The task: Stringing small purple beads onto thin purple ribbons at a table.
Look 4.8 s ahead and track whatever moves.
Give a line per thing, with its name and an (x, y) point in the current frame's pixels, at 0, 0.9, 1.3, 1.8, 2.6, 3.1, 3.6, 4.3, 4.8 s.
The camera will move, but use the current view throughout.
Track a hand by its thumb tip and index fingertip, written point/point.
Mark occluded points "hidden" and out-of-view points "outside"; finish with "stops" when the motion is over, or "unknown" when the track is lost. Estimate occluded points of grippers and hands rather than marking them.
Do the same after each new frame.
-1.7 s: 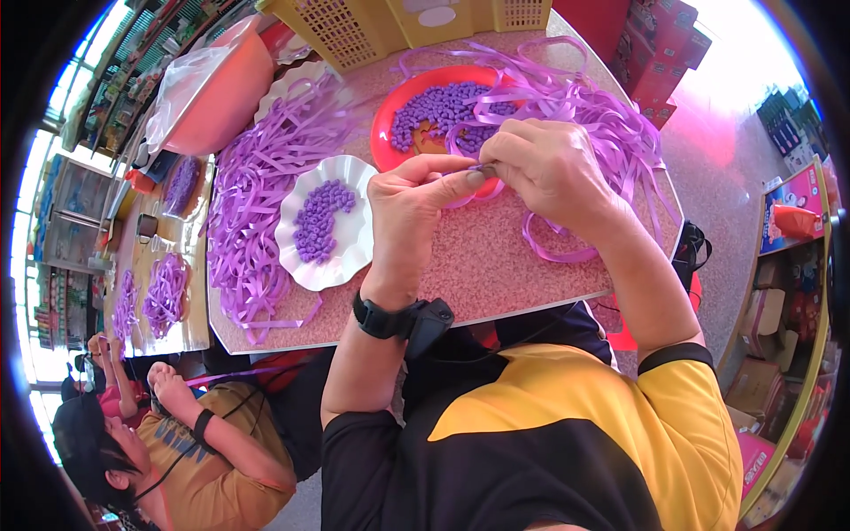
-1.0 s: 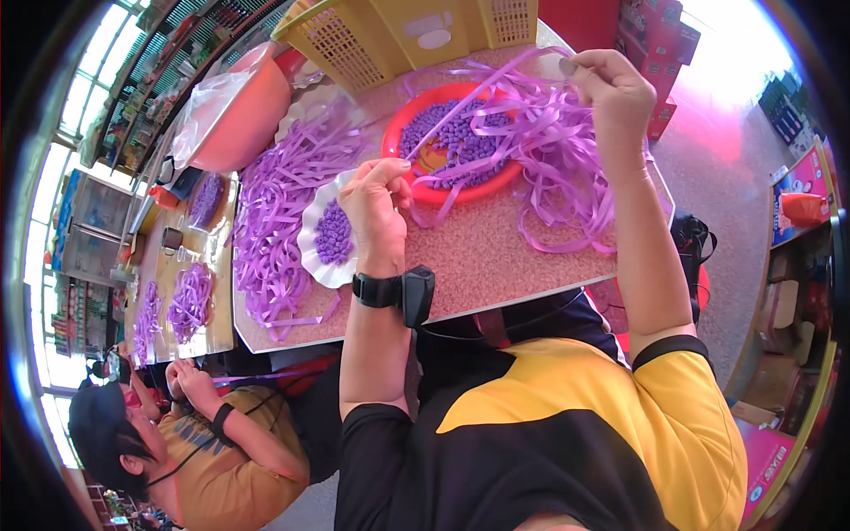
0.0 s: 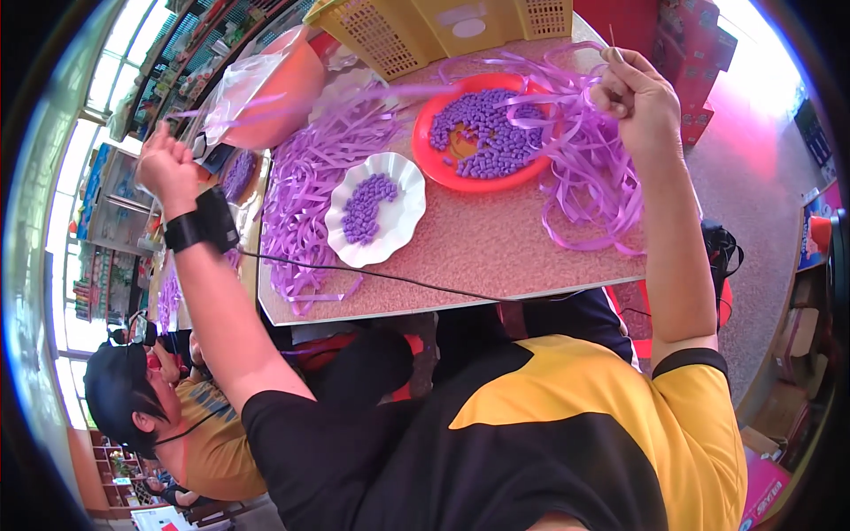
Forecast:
thin metal needle: (612, 37) (499, 110) (505, 112) (485, 150) (498, 158) (493, 141) (491, 143) (477, 148) (461, 178)
thin purple ribbon: (272, 101) hidden hidden (362, 211) (362, 211) (362, 211) (369, 203) hidden hidden
small purple bead: hidden hidden hidden (468, 152) (489, 160) hidden hidden hidden hidden
left hand: (169, 116)/(169, 132) (465, 146)/(464, 139) (468, 135)/(467, 136) (458, 154)/(454, 143) (477, 159)/(469, 154) (450, 170)/(447, 163) (314, 191)/(315, 192) (391, 205)/(388, 196) (410, 179)/(415, 166)
right hand: (607, 54)/(599, 55) (531, 118)/(522, 105) (534, 118)/(527, 107) (513, 149)/(504, 142) (516, 158)/(503, 153) (506, 148)/(495, 138) (507, 149)/(501, 147) (511, 155)/(489, 146) (507, 176)/(484, 167)

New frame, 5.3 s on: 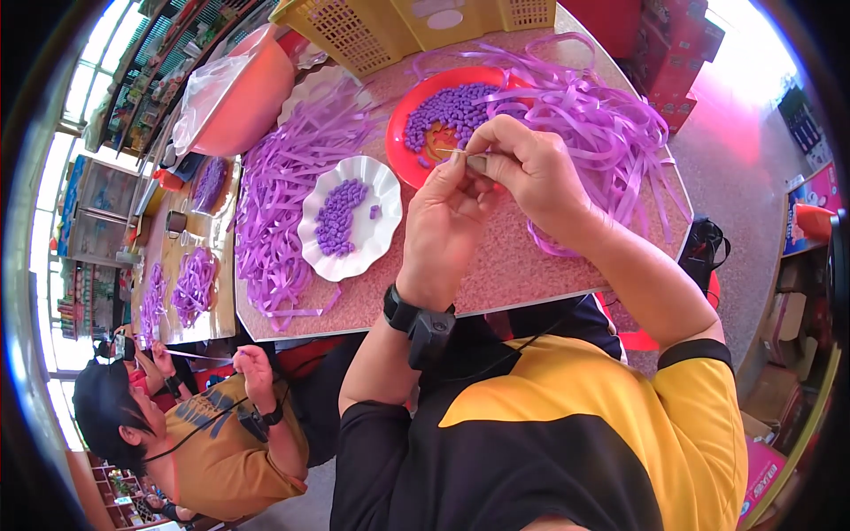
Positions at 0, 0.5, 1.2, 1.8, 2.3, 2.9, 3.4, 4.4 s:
bunch of purple ribbons: hidden hidden hidden (567, 238) (566, 186) (483, 196) (530, 165) (472, 128)
small purple bead: (460, 153) (443, 166) (447, 163) hidden hidden hidden hidden hidden
left hand: (450, 157)/(465, 153) (422, 166)/(436, 157) (425, 162)/(438, 156) (439, 161)/(450, 150) (585, 243)/(591, 226) (411, 210)/(427, 203) (492, 245)/(488, 244) (375, 54)/(385, 47)
right hand: (480, 159)/(476, 152) (496, 155)/(483, 146) (498, 157)/(485, 149) (486, 158)/(469, 144) (564, 57)/(544, 61) (496, 138)/(479, 144) (491, 66)/(483, 73) (569, 16)/(537, 8)

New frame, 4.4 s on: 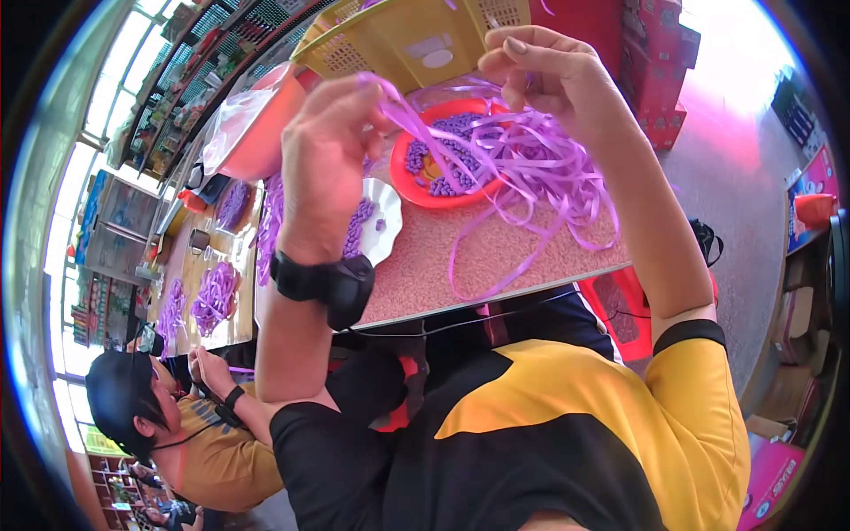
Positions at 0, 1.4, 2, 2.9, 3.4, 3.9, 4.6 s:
thin purple ribbon: hidden (478, 212) (477, 217) (580, 88) (469, 75) (415, 142) (477, 204)
bunch of purple ribbons: (438, 139) (423, 275) (434, 234) (418, 258) (424, 239) stops
left hand: (371, 92)/(378, 87) (339, 234)/(327, 215) (426, 242)/(426, 243) (409, 261)/(411, 253) (449, 198)/(435, 146) (312, 229)/(333, 233) (451, 195)/(474, 196)
right hand: (511, 47)/(491, 44) (515, 202)/(503, 198) (524, 199)/(514, 195) outside outside/(447, 5) outside (490, 234)/(480, 225)

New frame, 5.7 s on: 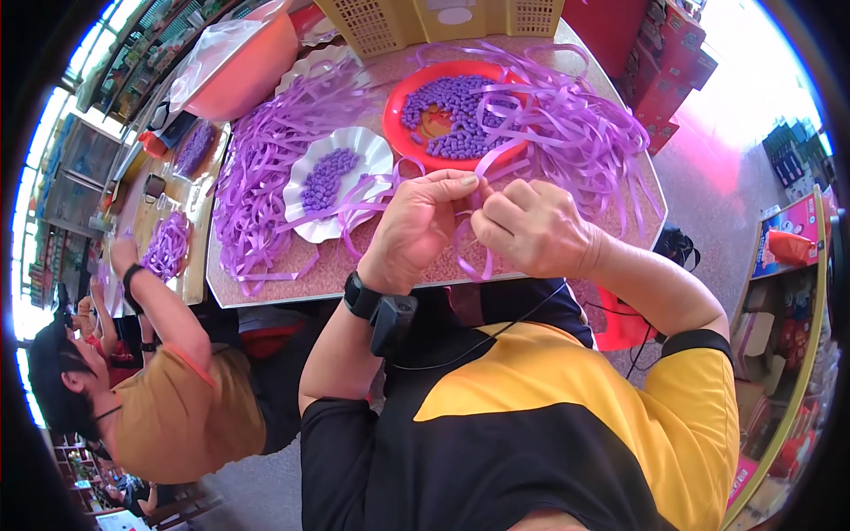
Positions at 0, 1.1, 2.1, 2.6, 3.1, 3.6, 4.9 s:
thin metal needle: hidden (460, 137) (458, 149) (463, 147) (473, 144) (471, 152) (472, 141)
thin purple ribbon: (485, 165) (443, 190) (441, 208) stops
left hand: (465, 177)/(479, 177) (437, 143)/(442, 142) (439, 156)/(441, 152) (443, 156)/(444, 157) (436, 161)/(437, 158) (460, 159)/(460, 152) (452, 164)/(445, 158)
right hand: (498, 238)/(487, 221) (488, 133)/(477, 128) (488, 142)/(473, 136) (493, 141)/(479, 133) (505, 134)/(502, 126) (490, 150)/(485, 143) (505, 136)/(496, 130)

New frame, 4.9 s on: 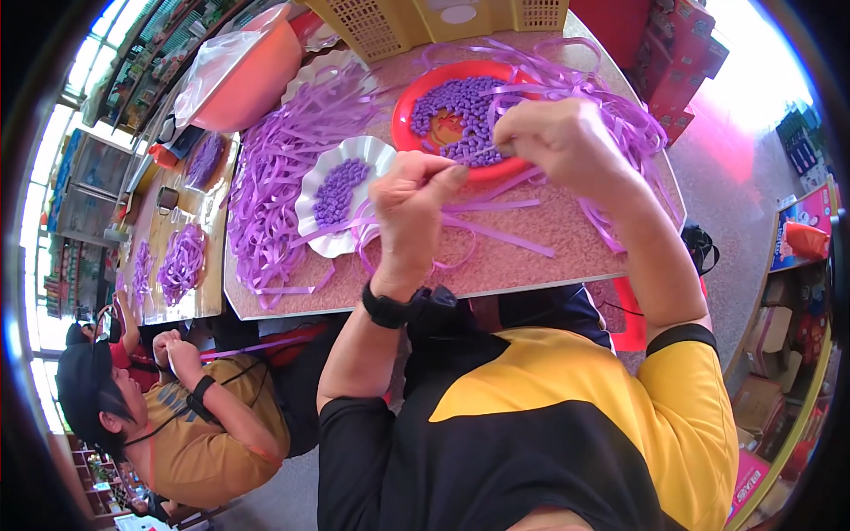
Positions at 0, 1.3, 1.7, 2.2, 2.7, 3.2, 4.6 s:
thin metal needle: (483, 150) hidden (472, 178) (472, 144) (471, 130) (474, 131) (480, 152)
thin purple ribbon: (458, 223) (421, 190) (421, 199) hidden hidden hidden hidden
small purple bead: hidden hidden hidden hidden hidden (456, 124) (475, 154)
left hand: (464, 174)/(456, 169) (373, 233)/(364, 228) (393, 213)/(391, 171) (422, 147)/(428, 145) (431, 130)/(429, 133) (443, 124)/(457, 122) (467, 159)/(465, 143)
right hand: (518, 143)/(508, 137) (505, 188)/(495, 184) (497, 175)/(491, 171) (502, 149)/(497, 145) (502, 137)/(500, 135) (501, 138)/(494, 132) (488, 151)/(478, 149)

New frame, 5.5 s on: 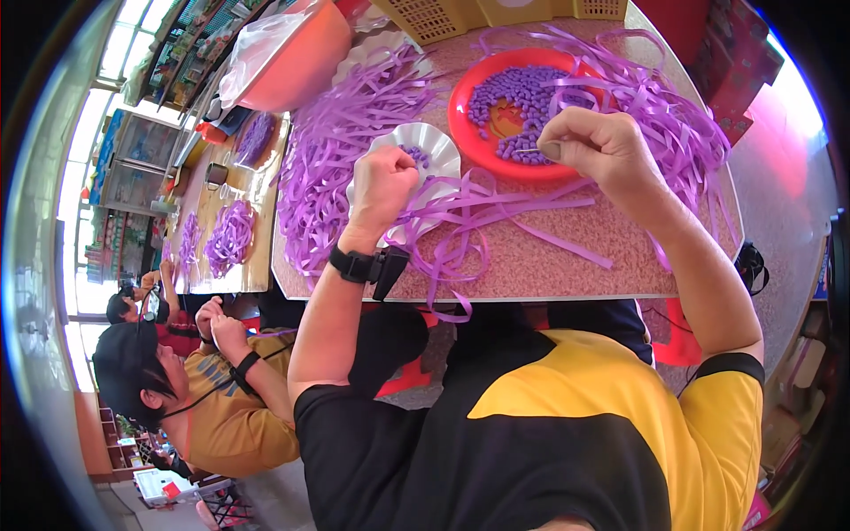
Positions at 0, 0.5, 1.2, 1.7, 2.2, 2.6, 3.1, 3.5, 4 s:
thin metal needle: (529, 150) (507, 169) (514, 175) (518, 174) (545, 113) (549, 100) (554, 82) (564, 155) (571, 155)
thin purple ribbon: hidden hidden hidden hidden hidden hidden (584, 199) (554, 189) (580, 201)
small purple bead: hidden (487, 176) (503, 186) (507, 177) hidden hidden hidden hidden hidden
left hand: (412, 171)/(413, 168) (476, 178)/(485, 173) (496, 187)/(502, 183) (500, 177)/(505, 170) (516, 115)/(526, 107) (556, 130)/(563, 118) (593, 260)/(591, 255) (537, 160)/(549, 165) (557, 164)/(565, 165)
right hand: (558, 150)/(551, 149) (550, 167)/(529, 156) (548, 172)/(535, 161) (546, 172)/(534, 157) (554, 118)/(544, 103) (585, 99)/(559, 79) (580, 101)/(565, 94) (596, 159)/(580, 152) (594, 155)/(583, 143)

